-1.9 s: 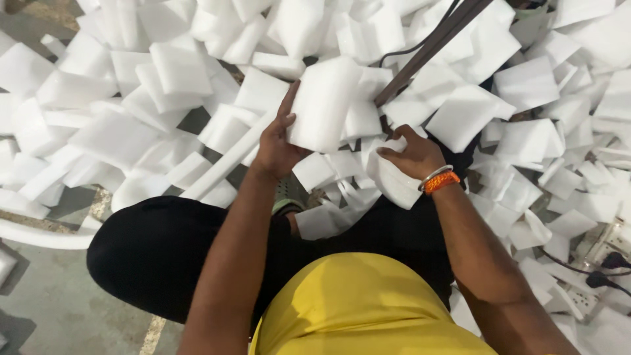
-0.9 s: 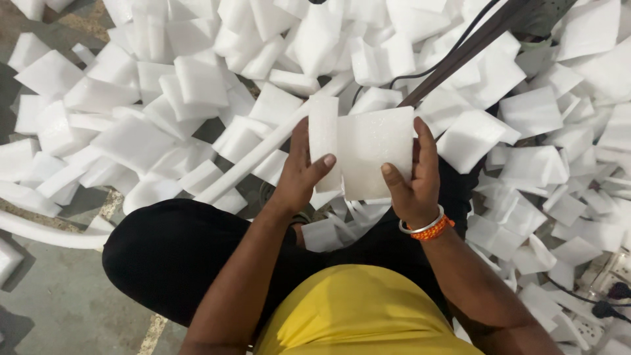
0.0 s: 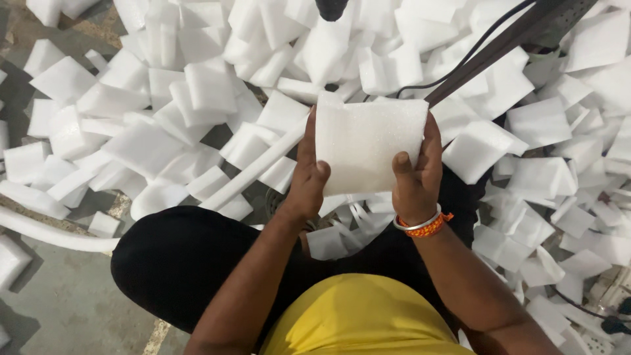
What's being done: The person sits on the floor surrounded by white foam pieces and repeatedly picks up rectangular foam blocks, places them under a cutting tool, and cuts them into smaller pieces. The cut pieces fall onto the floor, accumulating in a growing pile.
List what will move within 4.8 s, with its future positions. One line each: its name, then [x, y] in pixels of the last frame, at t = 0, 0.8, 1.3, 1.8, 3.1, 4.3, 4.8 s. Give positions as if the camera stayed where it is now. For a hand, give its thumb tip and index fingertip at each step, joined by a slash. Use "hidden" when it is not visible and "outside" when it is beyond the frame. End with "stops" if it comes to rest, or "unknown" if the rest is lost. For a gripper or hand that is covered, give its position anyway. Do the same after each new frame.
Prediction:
white L-shaped foam piece: [330, 138] [302, 50] [302, 68] [315, 125] [314, 65] [314, 111] [314, 134]
white square foam block: [377, 146] [361, 47] [352, 62] [357, 122] [361, 57] [354, 110] [353, 132]
left hand: [334, 154]/[314, 110] [288, 12]/outside [281, 52]/[280, 13] [308, 129]/[296, 91] [304, 66]/[296, 27] [310, 123]/[297, 86] [314, 128]/[305, 108]
right hand: [401, 158]/[422, 111] outside [379, 32]/outside [373, 105]/[375, 78] [384, 44]/[392, 18] [373, 97]/[376, 73] [392, 117]/[404, 77]

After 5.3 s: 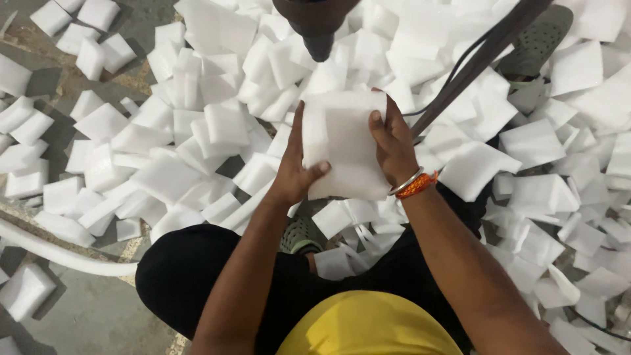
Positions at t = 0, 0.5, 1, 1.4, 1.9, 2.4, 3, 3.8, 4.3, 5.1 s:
white L-shaped foam piece: [317, 133] [312, 92] [310, 108] [283, 177] hidden hidden hidden hidden hidden hidden
white square foam block: [352, 148] [351, 80] [343, 92] [299, 160] hidden hidden hidden hidden hidden hidden
white square foam block: hidden hidden hidden hidden hidden hidden hidden [378, 190] [389, 192] [436, 174]
white L-shaped foam piece: hidden hidden hidden [384, 96] [384, 96] [384, 96] [384, 96] [384, 96] [369, 103] [365, 207]
left hand: [323, 164]/[300, 105] [282, 54]/[304, 55] [287, 82]/[317, 80] [267, 168]/[252, 166] [76, 162]/[80, 157] [305, 199]/[298, 193] [294, 185]/[290, 166] [362, 167]/[365, 148] [360, 124]/[359, 105] [346, 200]/[350, 172]
right hand: [375, 112]/[372, 91] [383, 76]/[381, 53] [361, 100]/[374, 64] [337, 188]/[338, 156] [380, 187]/[382, 183] [379, 197]/[383, 192] [376, 201]/[380, 191] [385, 207]/[388, 190] [394, 205]/[402, 193] [429, 188]/[445, 177]

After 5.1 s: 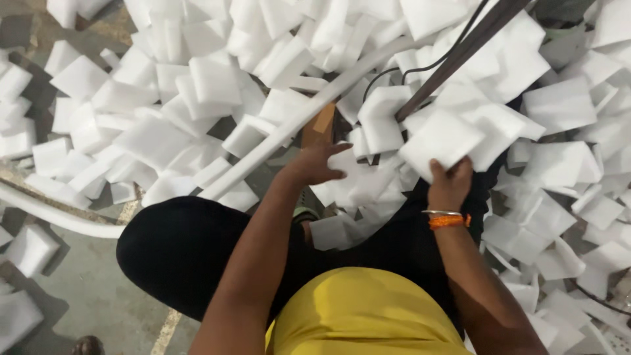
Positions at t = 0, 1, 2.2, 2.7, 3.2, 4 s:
white square foam block: [442, 144] [379, 113] [337, 134] [329, 57] [326, 32] [338, 128]
white L-shaped foam piece: [360, 179] [331, 109] [294, 122] [274, 64] [275, 47] [299, 127]
left hand: [340, 171]/[346, 140] [330, 146]/[311, 118] [296, 133]/[287, 99] [250, 54]/[288, 49] [237, 7]/outside [298, 146]/[281, 91]
right hand: [433, 160]/[453, 147] [389, 144]/[428, 101] [355, 129]/[368, 95] [340, 44]/[344, 17] [332, 10]/outside [359, 113]/[357, 95]

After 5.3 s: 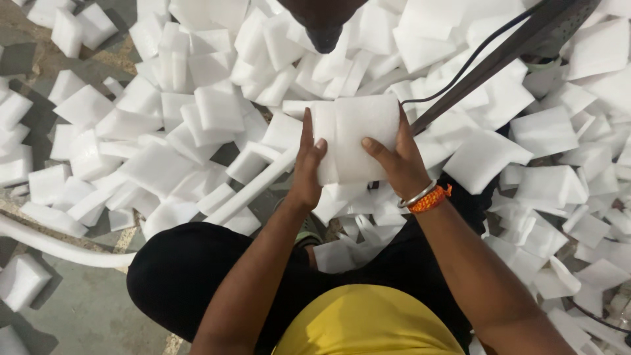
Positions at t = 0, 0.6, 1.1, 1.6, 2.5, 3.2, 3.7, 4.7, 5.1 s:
white square foam block: [366, 136] [357, 69] [359, 96] [369, 152] [324, 56] [354, 105] [370, 125] [355, 162] [59, 122]
white L-shaped foam piece: [323, 141] [308, 78] [314, 104] [332, 157] [279, 63] [319, 105] [339, 107] [332, 145] [32, 122]
left hand: [324, 141]/[307, 106] [291, 52]/[289, 8] [301, 102]/[293, 70] [339, 206]/[312, 130] [235, 60]/[311, 54] [308, 122]/[324, 123] [350, 139]/[328, 111] [342, 181]/[323, 159] [57, 192]/[74, 182]
right hand: [363, 141]/[381, 97] [362, 41]/outside [356, 100]/[381, 52] [387, 137]/[372, 131] [373, 34]/outside [392, 138]/[398, 108] [387, 165]/[401, 138] [372, 138]/[386, 108] [382, 155]/[389, 135]

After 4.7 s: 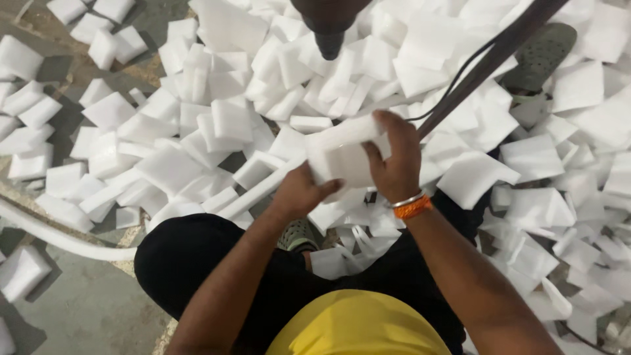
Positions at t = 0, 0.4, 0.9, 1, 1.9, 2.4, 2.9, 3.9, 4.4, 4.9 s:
white square foam block: [350, 163] [87, 115] hidden hidden hidden hidden hidden hidden hidden hidden
white L-shaped foam piece: [330, 146] [64, 113] hidden hidden hidden hidden hidden hidden hidden hidden
white square foam block: [347, 188] [347, 188] [347, 188] [347, 188] [378, 175] [392, 189] [389, 180] [363, 171] [358, 161] [353, 91]
white L-shaped foam piece: [290, 144] [290, 144] [290, 144] [290, 144] [290, 144] [284, 142] [291, 127] [327, 173] [324, 164] [315, 102]
left hand: [337, 180]/[322, 162] [74, 178]/[90, 172] [242, 156]/[235, 137] [317, 180]/[304, 149] [335, 154]/[326, 138] [313, 140]/[313, 115] [288, 124]/[271, 116] [343, 191]/[330, 153] [326, 164]/[322, 140] [307, 89]/[315, 87]
right hand: [366, 140]/[378, 113] [376, 162]/[383, 144] [396, 197]/[403, 185] [393, 208]/[401, 195] [377, 203]/[386, 179] [390, 214]/[397, 197] [385, 203]/[398, 182] [380, 194]/[407, 150] [385, 164]/[387, 140] [379, 84]/[373, 72]

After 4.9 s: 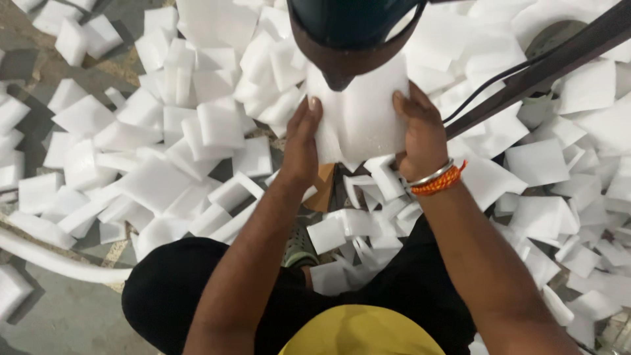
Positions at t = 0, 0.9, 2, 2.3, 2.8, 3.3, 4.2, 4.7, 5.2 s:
white square foam block: [375, 113] [370, 125] [376, 190] [374, 182] [365, 132] [371, 71] [372, 171] [361, 191] [361, 131]
white L-shaped foam piece: [325, 118] [325, 135] [339, 194] [337, 182] [328, 135] [322, 75] [338, 173] [325, 186] [314, 135]
left hand: [315, 102]/[321, 94] [311, 116]/[304, 87] [340, 191]/[321, 148] [339, 187]/[325, 146] [321, 132]/[318, 103] [295, 38]/[304, 9] [330, 180]/[318, 141] [316, 163]/[330, 164] [315, 125]/[316, 92]
right hand: [398, 97]/[389, 80] [384, 119]/[405, 80] [407, 185]/[410, 141] [402, 159]/[399, 136] [391, 107]/[389, 95] [401, 11]/outside [387, 150]/[377, 140] [391, 167]/[399, 130] [381, 93]/[382, 84]

